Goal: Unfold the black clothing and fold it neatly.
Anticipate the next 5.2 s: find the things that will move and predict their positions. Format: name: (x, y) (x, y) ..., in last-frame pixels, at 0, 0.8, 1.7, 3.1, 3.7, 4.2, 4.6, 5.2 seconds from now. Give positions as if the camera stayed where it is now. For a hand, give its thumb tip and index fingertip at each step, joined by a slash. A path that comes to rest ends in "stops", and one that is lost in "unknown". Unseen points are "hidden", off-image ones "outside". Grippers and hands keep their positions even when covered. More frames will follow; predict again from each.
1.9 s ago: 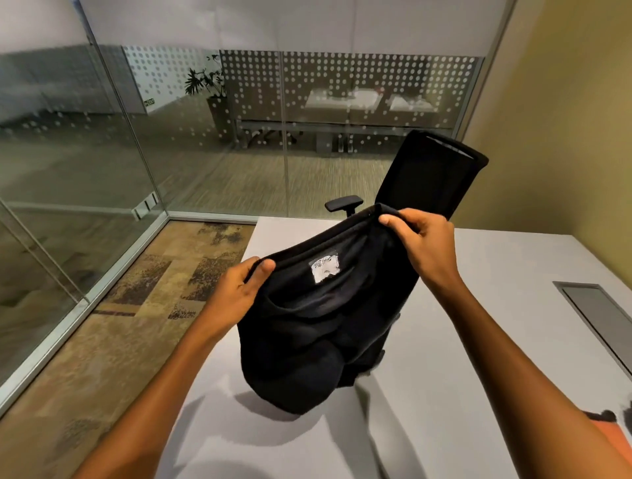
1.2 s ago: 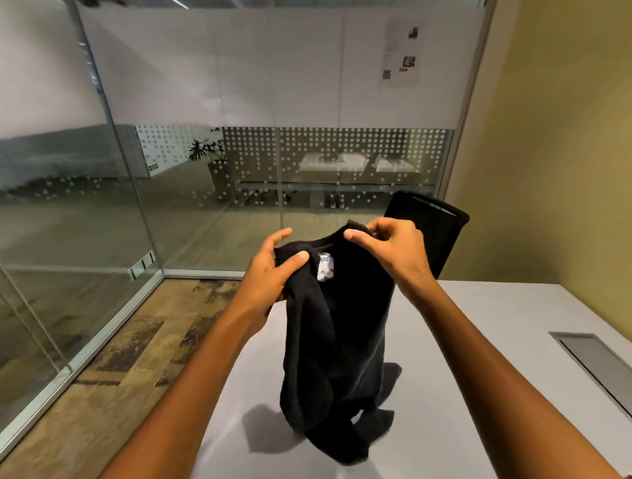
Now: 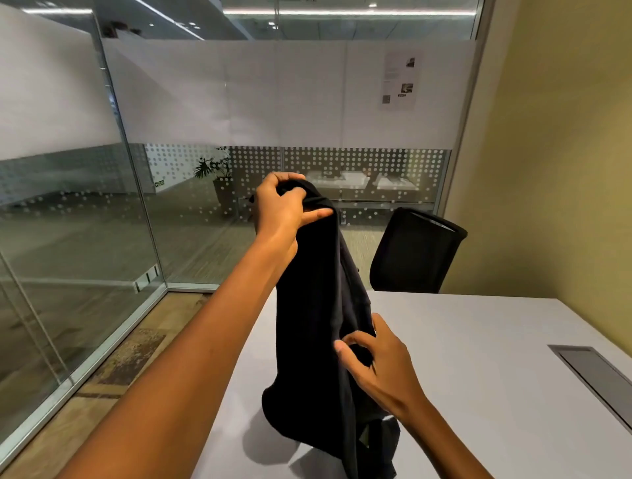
black long-sleeved shirt: (314, 336) (311, 343) (353, 402) (329, 395) (373, 433) (343, 406) (331, 396) (327, 396)
left hand: (300, 193)/(306, 180) (289, 207)/(290, 197) (340, 339)/(355, 305) (301, 314)/(303, 307) (368, 392)/(372, 367) (329, 349)/(338, 344) (312, 340)/(323, 334) (300, 338)/(307, 331)
right hand: (336, 345)/(340, 343) (298, 394)/(319, 365) (342, 313)/(337, 326) (382, 384)/(384, 385) (354, 370)/(347, 366) (388, 414)/(394, 408) (397, 402)/(383, 398) (380, 388)/(378, 390)

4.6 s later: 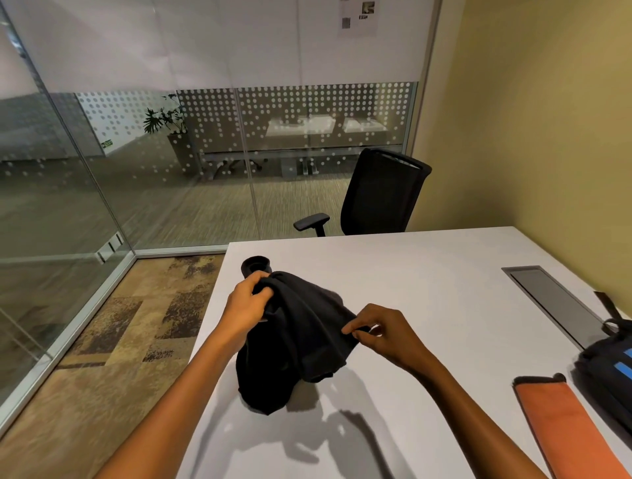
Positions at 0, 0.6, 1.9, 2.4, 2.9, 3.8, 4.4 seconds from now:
black long-sleeved shirt: (291, 336) (288, 336) (323, 338) (315, 355) (287, 332) (289, 342) (273, 334)
left hand: (270, 286)/(280, 279) (257, 286)/(265, 278) (262, 325)/(259, 331) (325, 279)/(328, 272) (264, 212)/(273, 214) (313, 283)/(298, 267) (265, 246)/(261, 235)
right hand: (355, 333)/(342, 330) (337, 322)/(335, 324) (364, 234)/(362, 227) (309, 268)/(309, 247) (319, 343)/(321, 324) (318, 296)/(320, 292) (284, 297)/(294, 289)

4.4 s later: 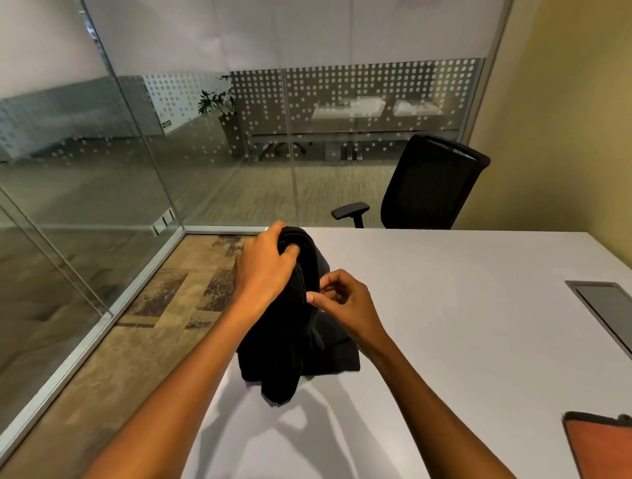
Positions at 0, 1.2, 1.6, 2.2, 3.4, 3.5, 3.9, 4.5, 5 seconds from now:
black long-sleeved shirt: (291, 331) (252, 299) (283, 354) (301, 386) (295, 329) (297, 324) (288, 318) (290, 307) (331, 343)
left hand: (290, 239)/(287, 227) (176, 156)/(182, 144) (206, 253)/(193, 245) (290, 319)/(302, 311) (252, 254)/(250, 239) (253, 249)/(248, 233) (263, 244)/(262, 229) (275, 233)/(266, 223) (273, 283)/(272, 274)
right hand: (306, 294)/(318, 287) (285, 304)/(290, 301) (296, 292)/(306, 303) (304, 313)/(301, 317) (337, 309)/(328, 319) (344, 300)/(339, 304) (331, 368)/(338, 361) (359, 356)/(352, 343) (440, 295)/(437, 280)

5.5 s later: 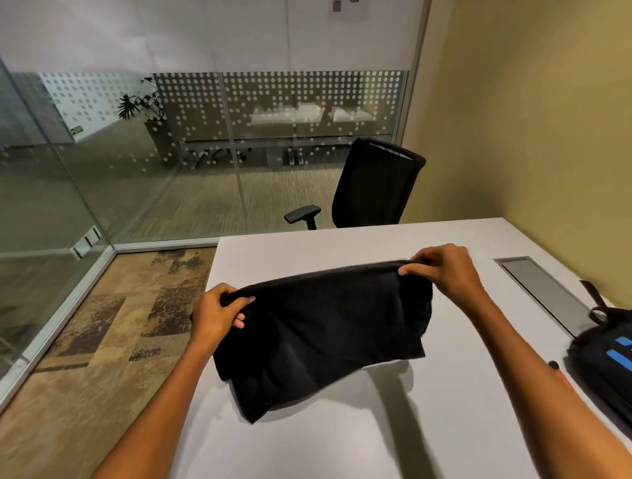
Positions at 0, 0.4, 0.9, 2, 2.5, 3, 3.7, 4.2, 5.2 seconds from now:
black long-sleeved shirt: (321, 331) (307, 339) (323, 363) (350, 324) (365, 324) (360, 324) (324, 287) (325, 276) (315, 265)
left hand: (252, 300)/(242, 301) (242, 303)/(243, 296) (328, 294)/(330, 289) (313, 333)/(323, 290) (284, 328)/(272, 325) (319, 343)/(318, 324) (217, 243)/(207, 232) (220, 229)/(222, 214) (244, 275)/(249, 266)
right hand: (400, 267)/(408, 263) (404, 285)/(400, 283) (318, 313)/(321, 294) (368, 237)/(353, 239) (395, 233)/(386, 222) (382, 228)/(375, 216) (377, 249)/(375, 238) (394, 258)/(393, 238) (377, 267)/(367, 256)

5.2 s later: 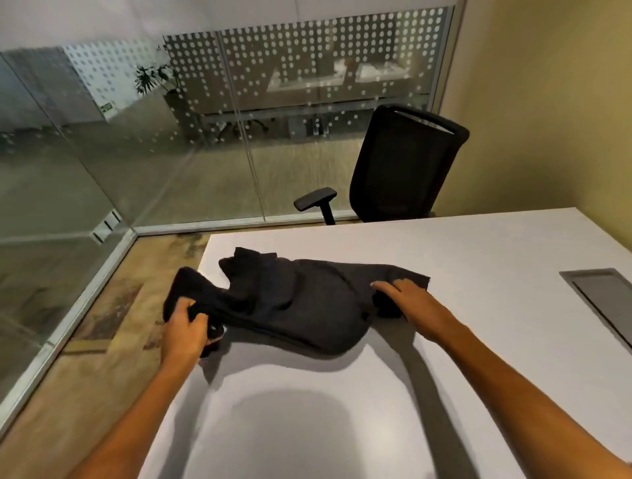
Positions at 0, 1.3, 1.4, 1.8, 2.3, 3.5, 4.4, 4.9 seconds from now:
black long-sleeved shirt: (296, 301) (324, 343) (326, 349) (326, 342) (335, 336) (334, 345) (301, 332) (302, 329)
left hand: (198, 318)/(206, 306) (342, 370)/(334, 333) (338, 376)/(327, 329) (344, 364)/(332, 344) (299, 323)/(283, 300) (282, 287)/(274, 283) (239, 265)/(238, 255) (242, 265)/(238, 267)
right hand: (385, 305)/(373, 285) (360, 364)/(380, 330) (363, 367)/(384, 331) (364, 316)/(382, 294) (401, 308)/(416, 288) (313, 294)/(321, 276) (280, 292)/(289, 274) (282, 292)/(291, 268)

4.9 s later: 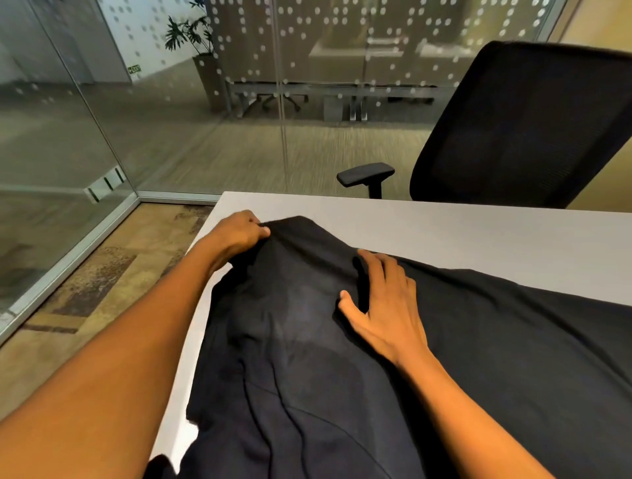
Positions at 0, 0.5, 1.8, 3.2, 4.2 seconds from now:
black long-sleeved shirt: (370, 365) (373, 373) (398, 372) (383, 430) outside
left hand: (270, 232)/(263, 236) (248, 228)/(221, 211) (328, 329)/(284, 279) (193, 462)/(161, 393) outside
right hand: (343, 290)/(359, 249) (341, 290)/(359, 248) (390, 257)/(383, 245) outside/(316, 406) unknown

